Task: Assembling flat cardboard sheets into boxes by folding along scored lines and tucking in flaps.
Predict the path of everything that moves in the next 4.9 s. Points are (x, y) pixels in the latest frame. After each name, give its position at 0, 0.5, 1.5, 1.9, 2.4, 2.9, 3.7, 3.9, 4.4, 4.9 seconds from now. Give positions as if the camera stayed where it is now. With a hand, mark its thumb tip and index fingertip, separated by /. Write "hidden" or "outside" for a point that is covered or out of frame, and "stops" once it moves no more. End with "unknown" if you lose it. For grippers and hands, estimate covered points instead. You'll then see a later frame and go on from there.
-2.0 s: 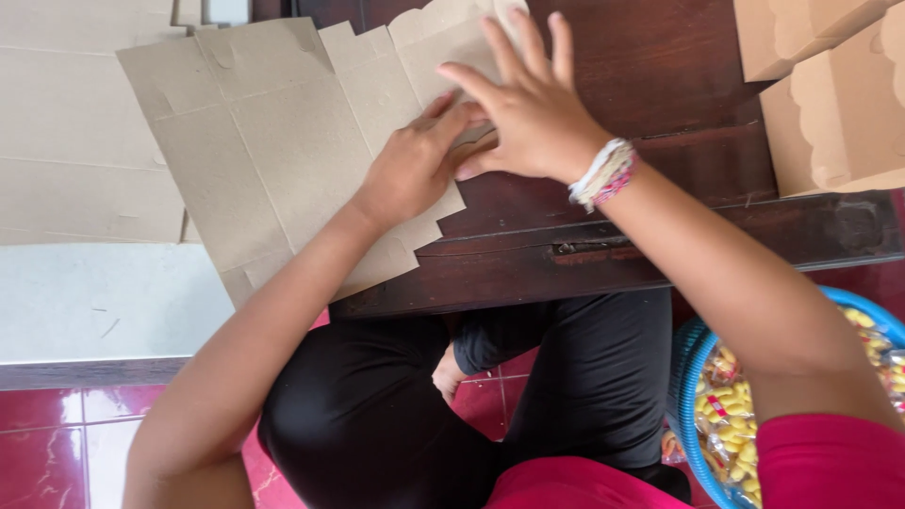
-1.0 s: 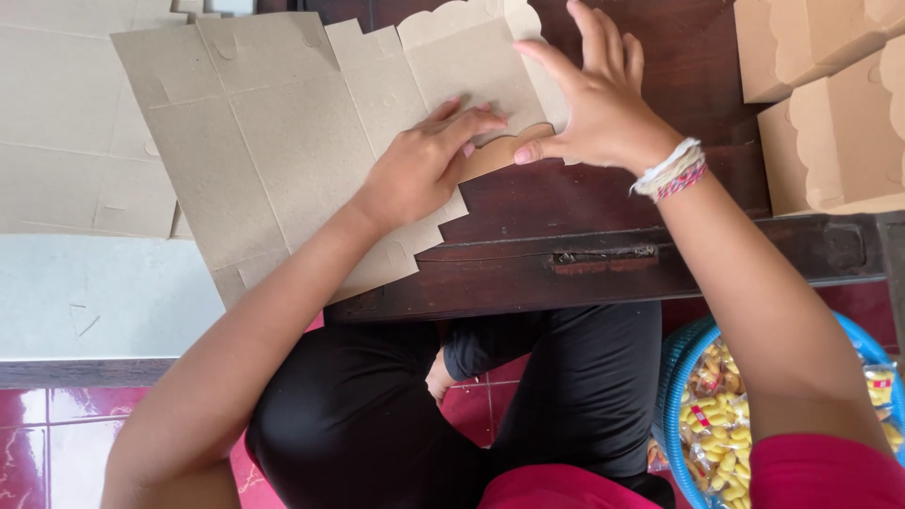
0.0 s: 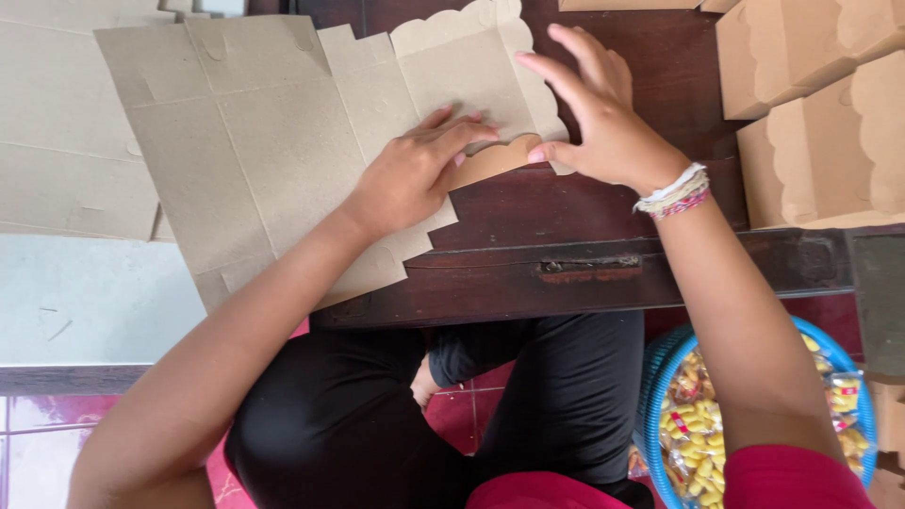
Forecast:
scalloped cardboard box blank: (320, 141) (339, 144) (423, 231) (440, 216) (426, 157) (411, 111) stops
left hand: (461, 152)/(497, 134) (503, 181)/(500, 164) (348, 313)/(360, 343) (352, 288)/(342, 268) (361, 226)/(367, 218) (355, 199)/(335, 175) (359, 187)/(304, 150) (361, 188)/(304, 156) (358, 190)/(301, 144) (357, 190)/(358, 161)
right hand: (529, 156)/(521, 63) (591, 77)/(589, 50) (574, 180)/(507, 140) (526, 191)/(498, 184) (506, 180)/(509, 175) (509, 158)/(518, 139) (490, 131)/(529, 112) (491, 130)/(528, 114) (483, 137)/(528, 112) (486, 150)/(503, 152)

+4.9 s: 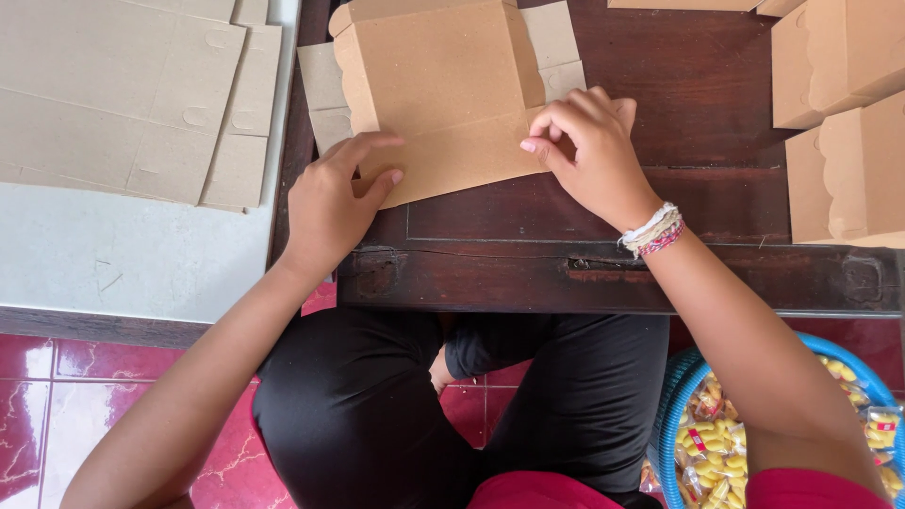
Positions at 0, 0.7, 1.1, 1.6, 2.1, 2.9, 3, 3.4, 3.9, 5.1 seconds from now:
left hand: (393, 175)/(396, 146) (392, 173)/(401, 169) (393, 173)/(403, 170) (393, 174)/(404, 169) (389, 176)/(402, 171) stops
right hand: (522, 143)/(539, 146) (504, 177)/(533, 165) (494, 180)/(521, 167) (451, 194)/(480, 167) (416, 203)/(447, 176) (383, 204)/(400, 154) (383, 209)/(402, 150) (393, 207)/(416, 141) (424, 201)/(451, 140) (478, 183)/(520, 121)

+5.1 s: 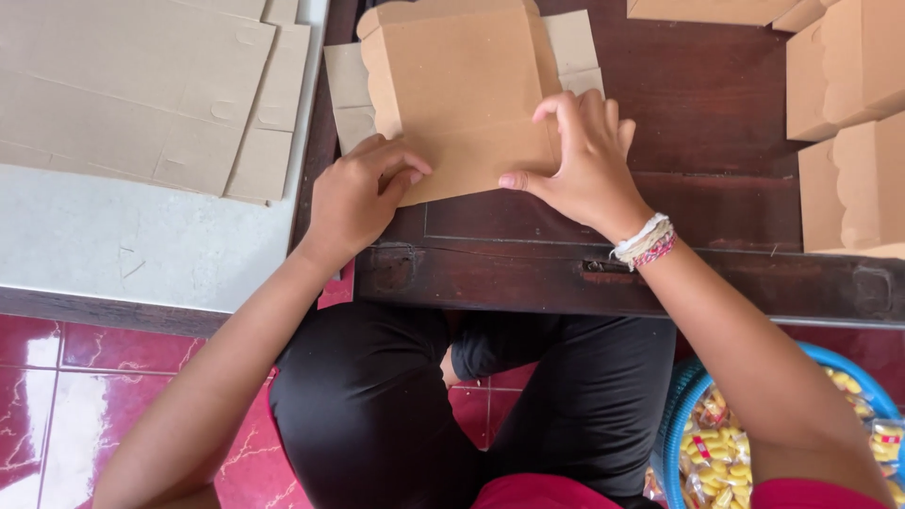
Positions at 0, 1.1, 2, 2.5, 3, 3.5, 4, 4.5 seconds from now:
scalloped cardboard box blank: (467, 110) (479, 89) (541, 199) (536, 196) (526, 199) stops
left hand: (408, 171)/(422, 173) (385, 158)/(354, 86) (424, 81)/(424, 44) (415, 242)/(430, 207) (443, 299)/(448, 271) (447, 286)/(433, 283) (445, 281)/(435, 279) (436, 272)/(433, 265)
right hand: (499, 183)/(541, 123) (566, 170)/(592, 130) (555, 301)/(541, 307) (522, 293)/(509, 295) (523, 309)/(511, 285) (526, 287)/(516, 285) (520, 261)/(515, 252) (521, 246)/(520, 238)

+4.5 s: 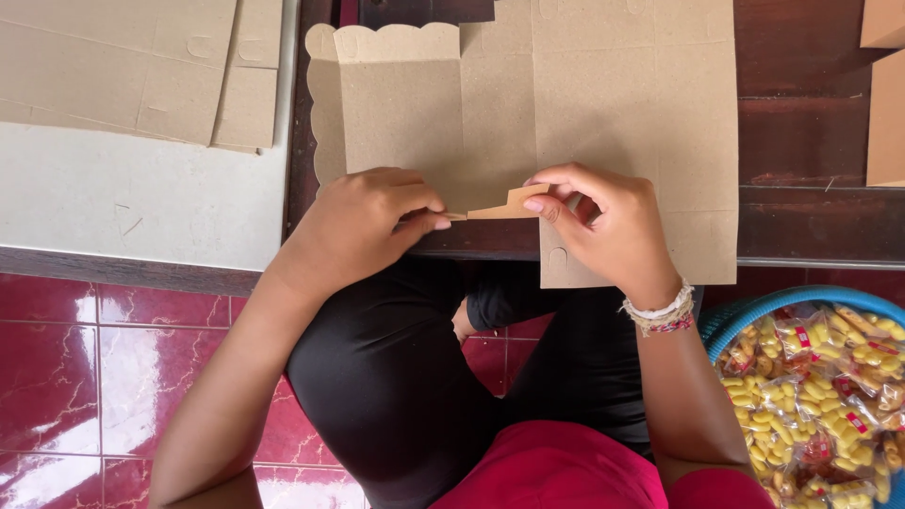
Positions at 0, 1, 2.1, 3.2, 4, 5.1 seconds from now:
left hand: (440, 222)/(436, 215) (448, 202)/(469, 188) (473, 231)/(499, 213) (469, 216)/(498, 187) (453, 193)/(497, 175) (453, 194)/(480, 183)
right hand: (532, 191)/(531, 181) (522, 188)/(547, 177) (527, 193)/(538, 190) (493, 218)/(532, 202) (472, 217)/(529, 196) (454, 220)/(520, 185)

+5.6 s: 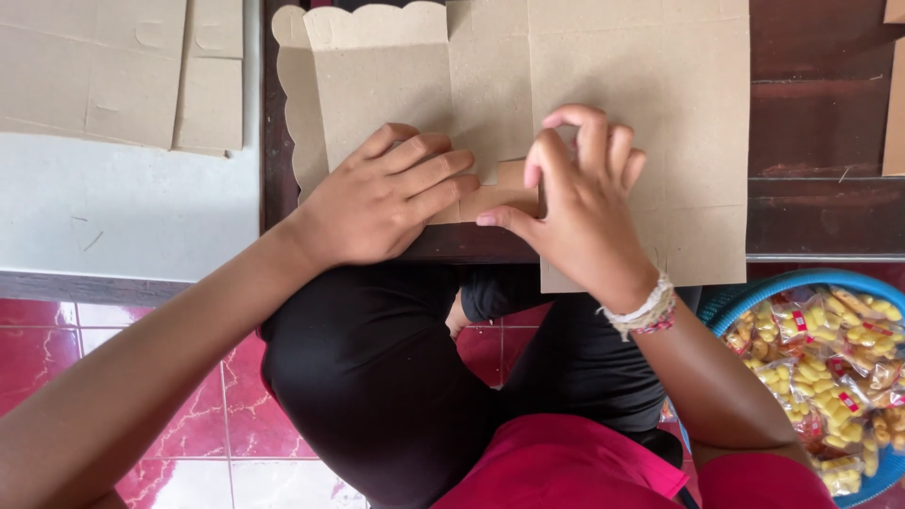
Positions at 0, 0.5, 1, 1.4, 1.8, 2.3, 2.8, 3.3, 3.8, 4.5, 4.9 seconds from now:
scalloped cardboard box blank: (537, 124) (539, 126) (543, 127) (538, 126) (560, 143) (390, 154) (354, 85) (445, 101) (559, 122) (542, 110) (542, 90)
left hand: (436, 191)/(472, 182) (436, 190)/(471, 184) (446, 194)/(477, 180) (498, 217)/(503, 178) (479, 204)/(500, 245) (228, 101)/(193, 143) outside unknown
right hand: (473, 224)/(542, 187) (496, 222)/(566, 188) (572, 180)/(597, 156) (612, 147)/(598, 153) (769, 203)/(768, 198) (895, 181)/(759, 119) (854, 174)/(736, 129) (826, 187)/(698, 137) (746, 153)/(672, 105) (747, 177)/(686, 127) (694, 211)/(693, 179)

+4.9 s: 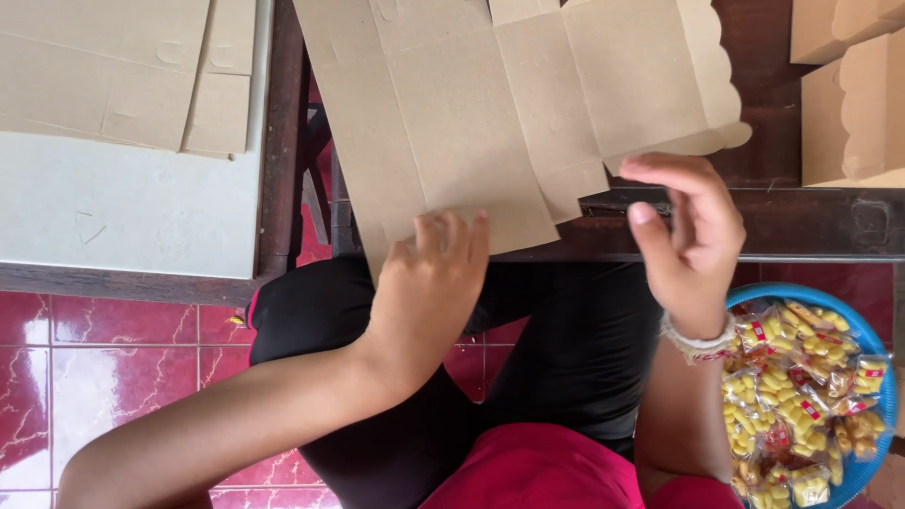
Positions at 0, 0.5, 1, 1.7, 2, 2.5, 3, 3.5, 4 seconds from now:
scalloped cardboard box blank: (506, 106) (512, 101) (506, 95) stops
left hand: (438, 238)/(475, 214) (414, 226)/(440, 210) (387, 224)/(413, 231) (571, 173)/(543, 115) (572, 164)/(544, 108) (588, 165)/(576, 82) (578, 161)/(577, 78) (562, 175)/(575, 87) (545, 179)/(575, 86)
right hand: (633, 202)/(631, 176) (546, 221)/(559, 182) (537, 203)/(541, 182) (549, 109)/(574, 112) (610, 66)/(606, 71) (589, 89)/(588, 75) (577, 104)/(578, 76) stops

